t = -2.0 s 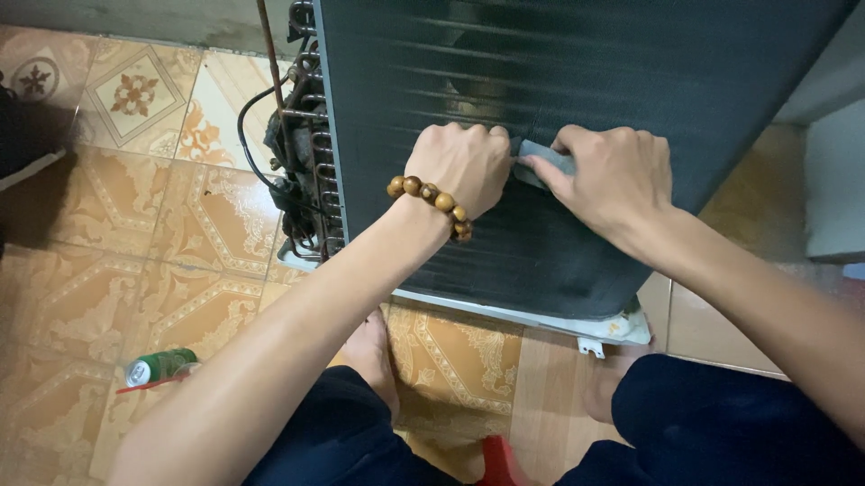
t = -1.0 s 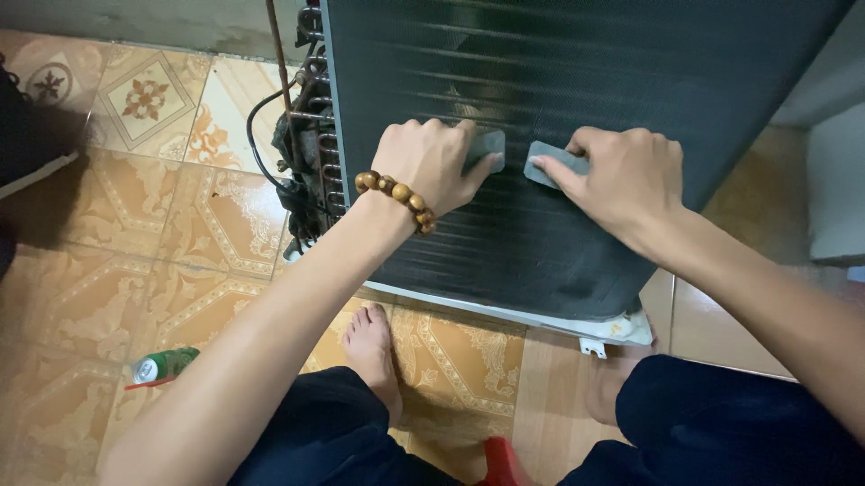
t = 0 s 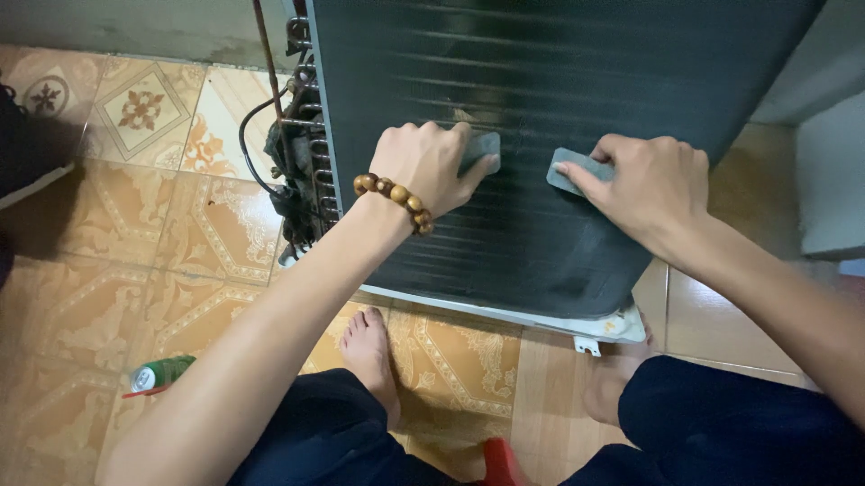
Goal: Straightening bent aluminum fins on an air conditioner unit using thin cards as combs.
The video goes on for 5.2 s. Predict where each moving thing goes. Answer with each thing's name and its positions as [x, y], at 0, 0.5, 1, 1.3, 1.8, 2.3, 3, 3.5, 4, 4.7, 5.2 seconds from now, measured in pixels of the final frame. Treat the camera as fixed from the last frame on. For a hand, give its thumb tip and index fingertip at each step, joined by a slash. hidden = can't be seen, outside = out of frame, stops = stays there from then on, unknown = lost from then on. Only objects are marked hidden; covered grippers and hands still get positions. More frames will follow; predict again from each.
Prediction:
thin gray plastic card: [480, 150] [484, 153] [491, 152] [495, 151] [500, 151] [518, 150] [548, 149] [546, 148] [547, 147] [556, 149] [560, 148]
thin gray plastic card: [584, 170] [597, 174] [613, 176] [621, 176] [633, 178] [618, 180] [597, 167] [597, 164] stops
left hand: [484, 164]/[454, 149] [500, 159]/[460, 151] [507, 159]/[465, 149] [513, 157]/[471, 149] [506, 164]/[475, 147] [525, 163]/[493, 145] [549, 163]/[523, 145] [543, 168]/[521, 144] [543, 166]/[523, 142] [534, 162]/[523, 155] [534, 159]/[527, 155]
right hand: [569, 157]/[602, 167] [575, 168]/[611, 163] [591, 170]/[625, 162] [602, 171]/[635, 166] [622, 166]/[650, 178] [607, 168]/[635, 179] [587, 157]/[614, 164] [585, 154]/[614, 159] stops

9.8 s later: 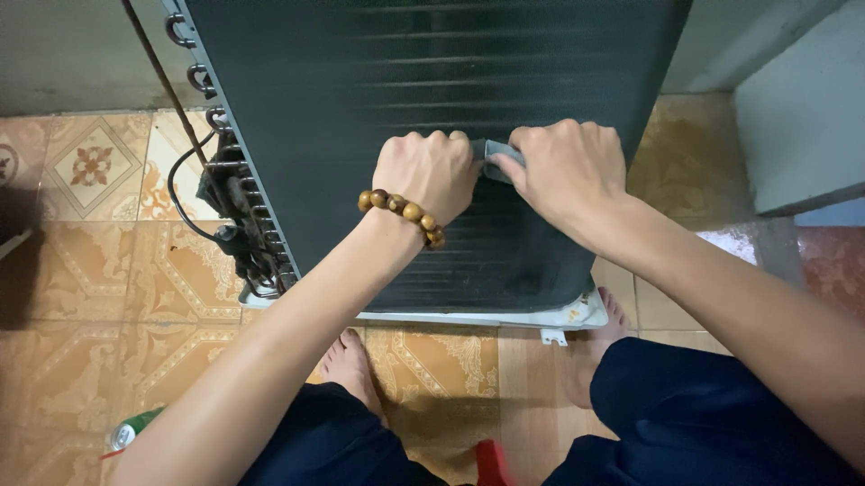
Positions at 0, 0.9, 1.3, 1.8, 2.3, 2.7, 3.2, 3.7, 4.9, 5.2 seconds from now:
thin gray plastic card: [477, 151] [482, 151] [487, 153] [468, 163] [441, 154] [455, 199] [447, 172] [451, 145] [422, 117] [419, 125]
thin gray plastic card: [507, 158] [509, 157] [510, 156] [514, 161] [515, 158] [521, 179] [524, 149] [508, 139] [521, 127] [509, 147]
left hand: [454, 171]/[448, 159] [457, 164]/[450, 156] [464, 168]/[456, 161] [466, 184]/[438, 165] [455, 171]/[419, 155] [467, 213]/[436, 190] [455, 189]/[427, 167] [445, 173]/[443, 126] [419, 141]/[419, 100] [426, 153]/[416, 108]
right hand: [506, 153]/[526, 154] [504, 153]/[525, 152] [506, 151]/[525, 153] [505, 156]/[526, 155] [494, 189]/[527, 151] [498, 207]/[526, 175] [502, 179]/[530, 148] [509, 172]/[510, 111] [509, 141]/[530, 150] [494, 160]/[525, 171]

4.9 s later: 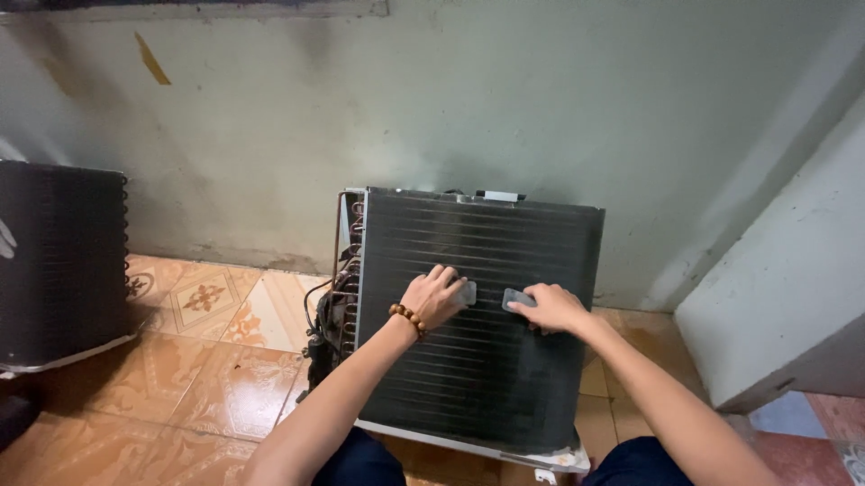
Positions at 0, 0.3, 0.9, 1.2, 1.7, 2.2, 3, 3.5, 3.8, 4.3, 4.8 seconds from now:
thin gray plastic card: [464, 292] [461, 296] [439, 303] [448, 307] [451, 303] [455, 311] stops
thin gray plastic card: [520, 301] [513, 309] [521, 308] [505, 310] [487, 310] [483, 309] stops
left hand: [459, 305]/[464, 282] [462, 313]/[461, 286] [436, 317]/[435, 294] [448, 324]/[447, 296] [458, 319]/[450, 291] [459, 318]/[453, 298] [451, 312]/[443, 299] stops
right hand: [514, 307]/[526, 316] [505, 314]/[523, 325] [508, 317]/[527, 324] [494, 318]/[514, 320] [479, 317]/[503, 320] [475, 319]/[496, 319] stops

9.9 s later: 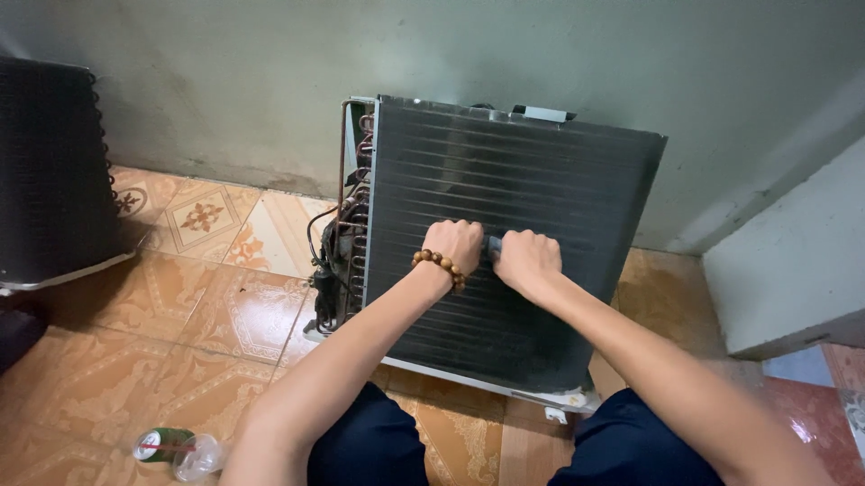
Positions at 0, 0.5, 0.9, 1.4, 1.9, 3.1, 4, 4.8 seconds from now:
thin gray plastic card: [484, 244] [485, 245] [486, 246] [484, 248] [469, 238] [441, 240] [467, 204] [470, 213]
thin gray plastic card: [496, 246] [495, 245] [496, 247] [495, 247] [498, 246] [543, 250] [588, 207] [581, 217]
left hand: [473, 245]/[469, 240] [471, 245]/[472, 241] [472, 244]/[474, 242] [471, 246]/[471, 248] [461, 239]/[455, 235] [448, 249]/[446, 234] [458, 223]/[459, 212] [456, 246]/[467, 217]
right hand: [489, 254]/[514, 259] [504, 250]/[516, 259] [507, 252]/[517, 261] [501, 254]/[517, 260] [496, 255]/[517, 253] [556, 272]/[546, 236] [600, 226]/[595, 210] [602, 237]/[583, 218]

